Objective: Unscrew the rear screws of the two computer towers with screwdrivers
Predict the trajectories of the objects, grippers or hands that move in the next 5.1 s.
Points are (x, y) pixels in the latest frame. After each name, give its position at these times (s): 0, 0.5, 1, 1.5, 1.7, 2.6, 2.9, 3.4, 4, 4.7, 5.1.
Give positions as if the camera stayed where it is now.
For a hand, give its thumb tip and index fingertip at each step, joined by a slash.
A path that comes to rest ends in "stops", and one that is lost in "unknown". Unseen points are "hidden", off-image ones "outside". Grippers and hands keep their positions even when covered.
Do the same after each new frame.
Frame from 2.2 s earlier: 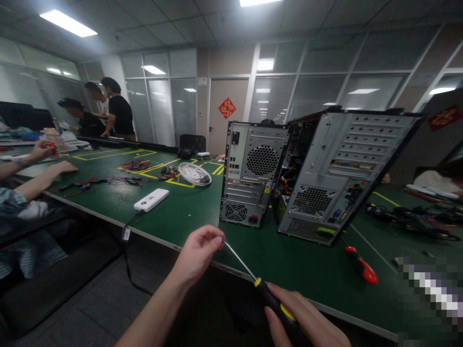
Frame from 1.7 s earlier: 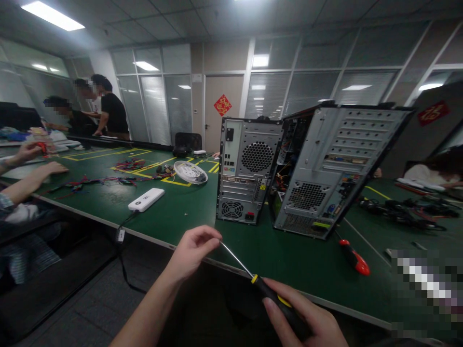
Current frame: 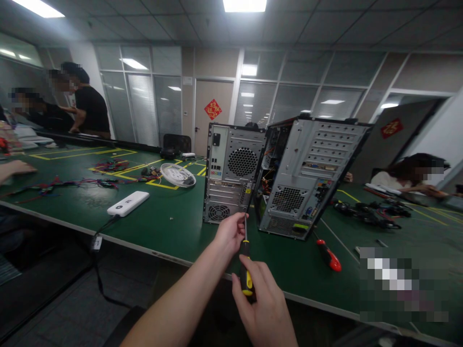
black and yellow screwdriver: (246, 254) (245, 250) (244, 250) (244, 250) (244, 250) (247, 250) stops
right hand: (239, 277)/(237, 257) (238, 272)/(237, 253) (239, 273)/(235, 254) (238, 272)/(234, 254) (238, 272)/(234, 253) (243, 267)/(239, 250) (245, 267)/(242, 246) (246, 265)/(244, 246) (246, 266)/(244, 244) (247, 265)/(246, 243) (244, 270)/(243, 246)

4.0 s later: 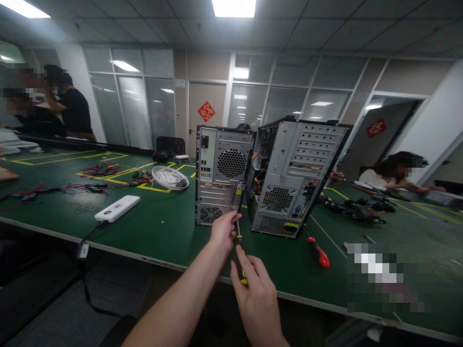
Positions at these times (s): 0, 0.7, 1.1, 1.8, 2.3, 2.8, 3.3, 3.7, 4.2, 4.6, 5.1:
left hand: (238, 210)/(237, 213) (239, 208)/(237, 213) (239, 207)/(238, 213) (239, 207)/(237, 212) (238, 206)/(239, 213) (238, 213)/(239, 216) (238, 229)/(245, 227) (239, 237)/(243, 229) (224, 217)/(218, 211) (210, 208)/(197, 189) (208, 210)/(202, 193)
right hand: (237, 266)/(235, 245) (238, 265)/(237, 243) (235, 270)/(234, 246) (233, 272)/(233, 248) (234, 272)/(226, 252) (234, 269)/(229, 252) (240, 266)/(235, 251) (237, 270)/(232, 253) (234, 274)/(229, 255) (236, 274)/(226, 258) (240, 271)/(234, 254)

